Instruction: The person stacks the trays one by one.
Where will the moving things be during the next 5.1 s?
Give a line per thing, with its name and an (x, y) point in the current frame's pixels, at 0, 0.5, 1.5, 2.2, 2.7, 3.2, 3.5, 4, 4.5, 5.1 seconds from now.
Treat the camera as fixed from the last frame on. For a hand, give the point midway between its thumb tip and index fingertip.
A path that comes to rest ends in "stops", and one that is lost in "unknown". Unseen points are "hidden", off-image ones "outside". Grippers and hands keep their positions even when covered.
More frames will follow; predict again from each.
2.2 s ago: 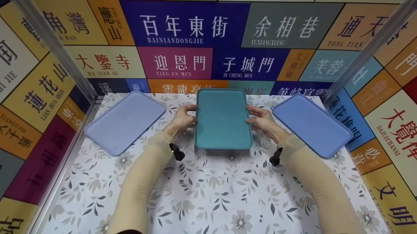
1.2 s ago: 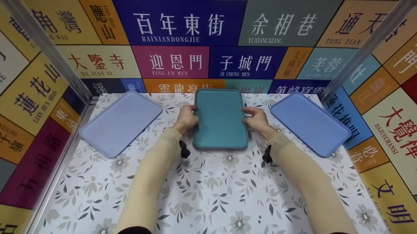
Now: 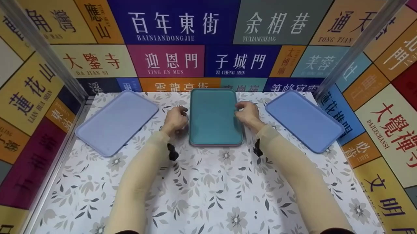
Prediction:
lavender tray: (117, 122) (117, 122) (117, 122) (118, 122) (117, 122) (119, 124) (121, 127) (122, 125) (126, 122) (135, 115)
left hand: (191, 111) (165, 111) (88, 132) (87, 137) (90, 136) (90, 138) (90, 139) (92, 135) (98, 132) (106, 126)
right hand: (239, 106) (215, 101) (171, 99) (160, 102) (156, 104) (158, 106) (163, 109) (164, 108) (169, 104) (177, 101)

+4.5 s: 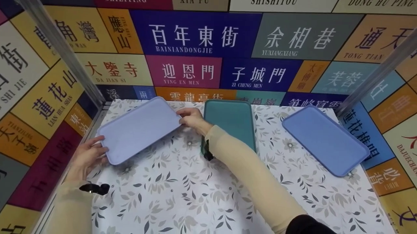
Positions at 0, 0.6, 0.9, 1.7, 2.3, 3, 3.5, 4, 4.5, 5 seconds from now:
lavender tray: (139, 131) (149, 124) (151, 123) (155, 120) (161, 118) (161, 131) (167, 138) (180, 134) (197, 132) (213, 131)
left hand: (112, 139) (120, 134) (122, 133) (128, 129) (134, 129) (137, 125) (147, 132) (158, 130) (175, 128) (191, 127)
right hand: (182, 115) (191, 112) (187, 118) (179, 125) (187, 121) (194, 127) (201, 128) (211, 123) (227, 122) (242, 121)

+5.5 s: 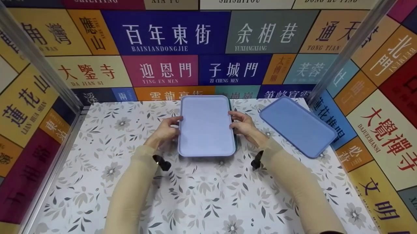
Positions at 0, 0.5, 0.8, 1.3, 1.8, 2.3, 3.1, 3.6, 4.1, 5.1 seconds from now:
left hand: (185, 123) (190, 120) (190, 119) (190, 121) (190, 123) (192, 120) (235, 123) (260, 120) (259, 113) (268, 112)
right hand: (233, 117) (238, 116) (237, 115) (236, 117) (240, 124) (252, 124) (288, 122) (318, 130) (331, 141) (326, 147)

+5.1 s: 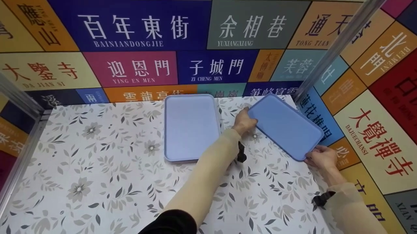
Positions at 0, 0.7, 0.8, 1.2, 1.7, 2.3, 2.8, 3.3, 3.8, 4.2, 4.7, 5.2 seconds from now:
blue tray: (285, 127) (281, 130) (282, 130) (280, 130) (278, 129) (274, 128) (271, 126) (269, 122) (261, 130) (250, 136) (234, 134) (205, 130)
left hand: (255, 111) (249, 113) (249, 112) (246, 113) (245, 111) (249, 117) (250, 119) (250, 121) (239, 122) (226, 123) (211, 123) (184, 121)
right hand: (313, 148) (315, 146) (319, 141) (318, 139) (315, 140) (310, 140) (306, 141) (304, 138) (293, 130) (279, 129) (264, 125) (238, 120)

